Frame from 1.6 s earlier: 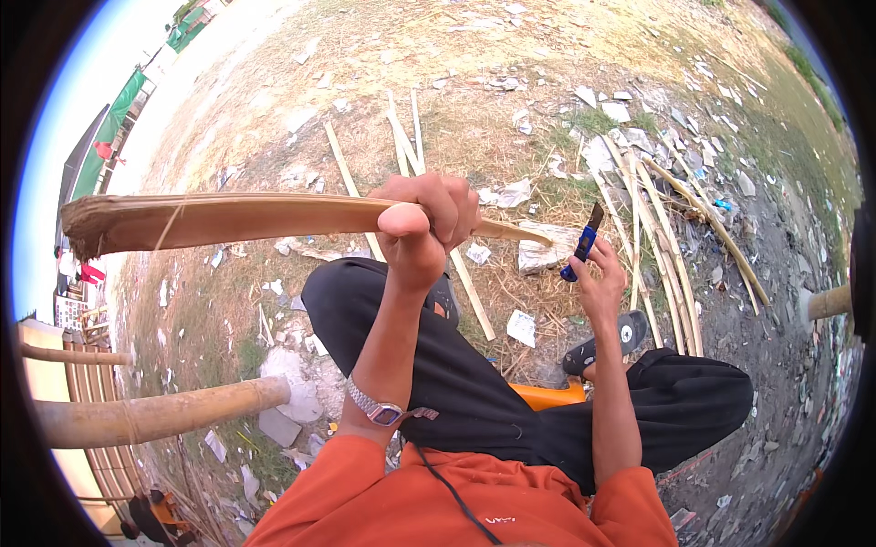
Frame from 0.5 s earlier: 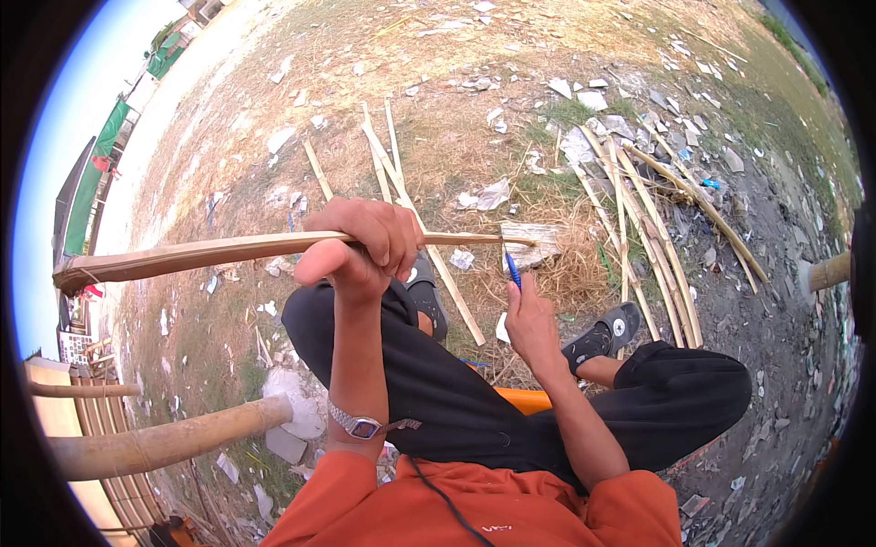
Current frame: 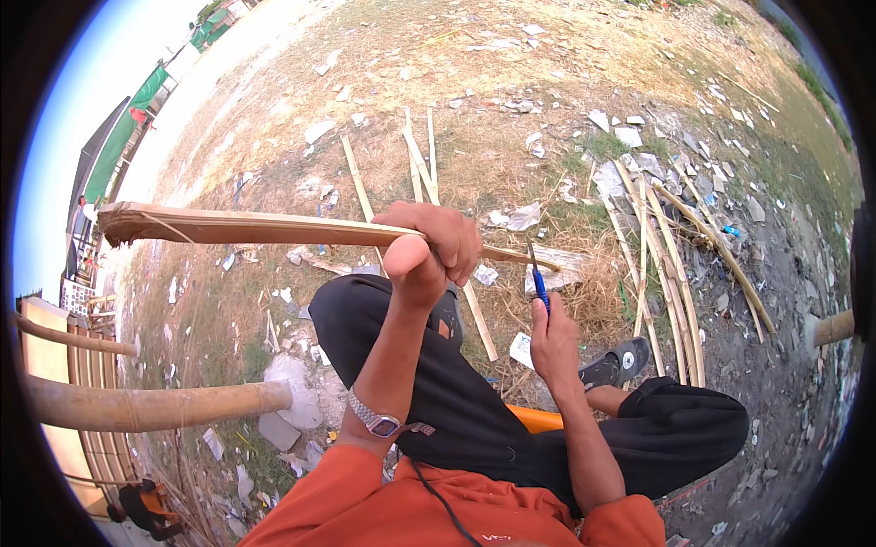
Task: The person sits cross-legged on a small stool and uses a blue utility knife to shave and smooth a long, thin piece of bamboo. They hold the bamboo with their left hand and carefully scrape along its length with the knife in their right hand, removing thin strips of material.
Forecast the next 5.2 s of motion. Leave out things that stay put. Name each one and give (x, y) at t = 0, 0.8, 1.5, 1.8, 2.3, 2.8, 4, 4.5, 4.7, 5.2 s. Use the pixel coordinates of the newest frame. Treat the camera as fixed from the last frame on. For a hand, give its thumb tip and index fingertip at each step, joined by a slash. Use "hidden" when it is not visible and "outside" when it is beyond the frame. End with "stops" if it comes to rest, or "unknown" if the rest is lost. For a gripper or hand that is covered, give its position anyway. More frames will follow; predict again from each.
long split bamboo strip: (349, 234) (367, 235) (346, 227) (350, 227) (341, 232) (475, 253) (478, 257) (493, 262) (500, 273) (515, 276)
left hand: (398, 260)/(445, 264) (350, 257)/(435, 258) (359, 251)/(434, 255) (359, 251)/(435, 256) (337, 247)/(416, 252) (332, 242)/(414, 254) (324, 234)/(409, 248) (335, 256)/(420, 257) (346, 301)/(424, 282) (355, 306)/(439, 291)
right hand: (538, 305)/(541, 312) (538, 310)/(542, 316) (545, 306)/(549, 312) (545, 303)/(548, 311) (530, 307)/(534, 315) (538, 304)/(543, 311) (539, 285)/(545, 293) (541, 293)/(546, 299) (547, 297)/(554, 304) (549, 302)/(555, 307)

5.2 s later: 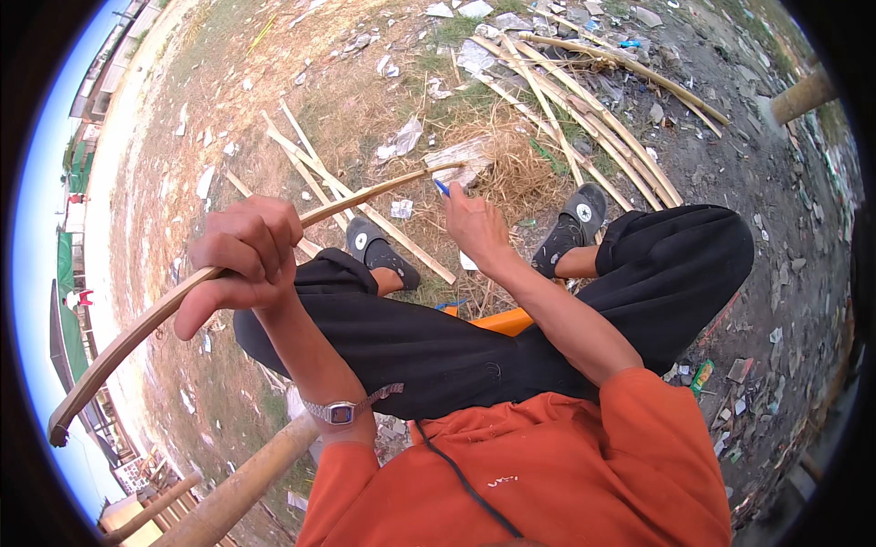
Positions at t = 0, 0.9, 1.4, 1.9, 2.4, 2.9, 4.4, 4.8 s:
long split bamboo strip: (312, 216) (303, 219) (301, 215) (293, 213) (300, 210) (292, 203) (294, 219) (306, 222)
blue utility knife: (442, 187) (446, 188) (440, 181) (440, 183) (461, 171) (537, 147) (414, 184) (430, 194)
left hand: (178, 341)/(254, 277) (166, 322)/(240, 267) (169, 319)/(242, 261) (160, 322)/(233, 265) (164, 330)/(238, 271) (160, 282)/(233, 242) (170, 315)/(241, 261) (183, 334)/(254, 268)
right hand: (450, 204)/(461, 205) (447, 199)/(459, 198) (448, 194)/(458, 195) (445, 194)/(454, 196) (469, 181)/(473, 182) (510, 145)/(517, 143) (421, 196)/(431, 194) (436, 206)/(445, 204)

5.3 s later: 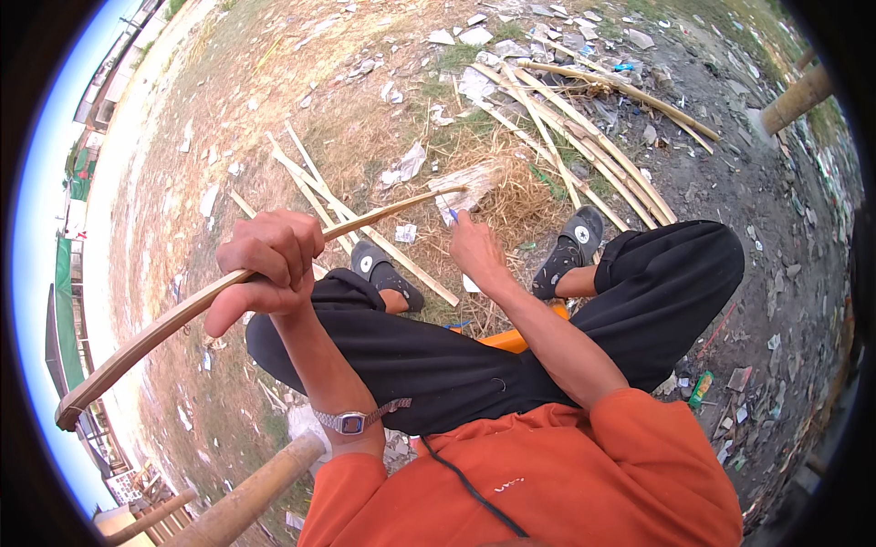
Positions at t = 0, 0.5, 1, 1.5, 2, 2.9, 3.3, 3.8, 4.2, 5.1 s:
long split bamboo strip: (334, 232) (348, 239) (338, 236) (346, 232) (338, 224) (314, 227) (302, 220) (319, 225) stops
blue utility knife: (453, 215) (433, 215) (454, 217) (466, 214) (478, 216) (488, 224) (452, 205) (398, 211) (425, 208) (420, 211)
left hand: (207, 341)/(277, 282) (229, 372)/(289, 302) (215, 354)/(277, 288) (220, 350)/(283, 284) (212, 345)/(279, 282) (187, 318)/(254, 274) (172, 268)/(243, 243) (187, 295)/(263, 258) (195, 320)/(268, 271) (198, 319)/(269, 269)
right hand: (456, 223)/(463, 223) (439, 226)/(446, 227) (456, 224)/(464, 226) (463, 228)/(470, 227) (475, 219)/(483, 218) (490, 231)/(497, 229) (462, 215)/(469, 213) (405, 219)/(418, 230) (425, 212)/(438, 236) (424, 214)/(434, 237)

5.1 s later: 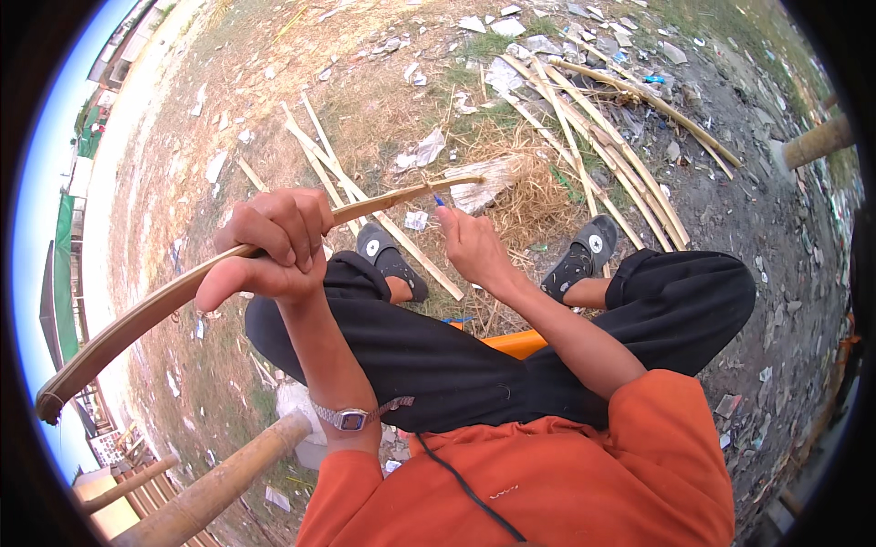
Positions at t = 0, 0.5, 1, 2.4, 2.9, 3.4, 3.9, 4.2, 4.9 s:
long split bamboo strip: (344, 213) (337, 217) (349, 205) (350, 208) (359, 201) (346, 207) (372, 212) (382, 211) (372, 219)
blue utility knife: (439, 202) (427, 200) (447, 189) (446, 194) (446, 191) (452, 194) (453, 189) stops
left hand: (194, 316)/(277, 259) (193, 302)/(272, 260) (203, 274)/(290, 238) (198, 265)/(290, 232) (197, 272)/(292, 229) (184, 266)/(276, 227) (210, 290)/(304, 243) (215, 306)/(310, 248) (209, 301)/(295, 251)
right hand: (444, 207)/(451, 230) (432, 210)/(443, 234) (457, 201)/(460, 226) (453, 202)/(458, 229) (453, 198)/(455, 223) (454, 204)/(459, 229) (461, 196)/(462, 224) (465, 195)/(467, 224) (465, 195)/(470, 227)

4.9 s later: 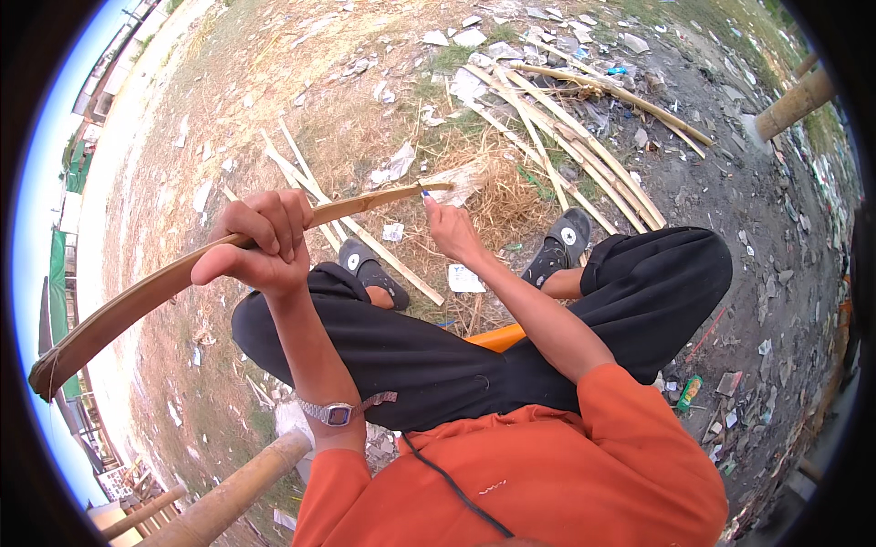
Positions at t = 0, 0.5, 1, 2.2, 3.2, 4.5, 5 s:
long split bamboo strip: (324, 213) (335, 213) (314, 204) (333, 203) (310, 195) (297, 195) (270, 216)
blue utility knife: (426, 196) (429, 198) (446, 191) (427, 196) (448, 205) (429, 185) (440, 194)
left hand: (190, 284)/(263, 248) (215, 309)/(279, 252) (192, 303)/(264, 251) (200, 317)/(276, 257) (174, 263)/(254, 228) (167, 230)/(246, 219) (160, 232)/(216, 229)
right hand: (430, 199)/(439, 230) (441, 203)/(448, 232) (447, 195)/(457, 229) (435, 201)/(448, 237) (447, 208)/(452, 240) (429, 187)/(437, 216) (439, 195)/(450, 210)

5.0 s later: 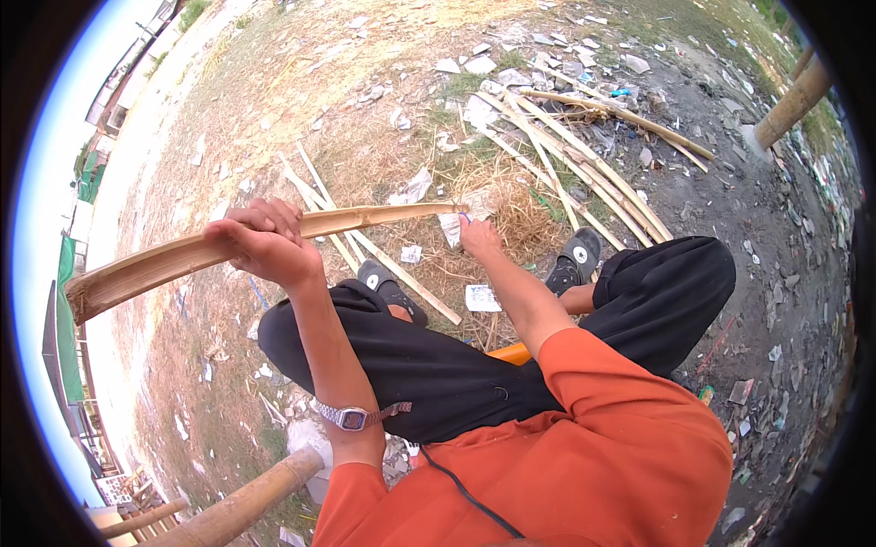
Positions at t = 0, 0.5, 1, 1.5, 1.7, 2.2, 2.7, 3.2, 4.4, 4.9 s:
long split bamboo strip: (316, 223) (347, 214) (345, 212) (360, 202) (365, 204) (361, 211) (382, 224) (391, 233) (357, 229) (368, 220)
blue utility knife: (463, 216) (468, 208) (471, 209) (469, 208) (473, 212) (539, 190) (442, 224) (453, 230) (463, 220) (467, 233)
left hand: (207, 227)/(262, 231) (226, 225)/(298, 221) (227, 245)/(300, 234) (233, 230)/(310, 223) (233, 247)/(314, 231) (231, 267)/(308, 238) (288, 311)/(340, 268) (310, 270)/(347, 266) (251, 240)/(304, 252) (255, 245)/(314, 248)
right hand: (461, 216)/(471, 231) (472, 215)/(476, 222) (478, 214)/(492, 216) (473, 207)/(480, 221) (477, 212)/(484, 225) (520, 190)/(529, 189) (452, 234)/(463, 233) (460, 244)/(468, 245) (464, 228)/(471, 228) (471, 243)/(479, 244)

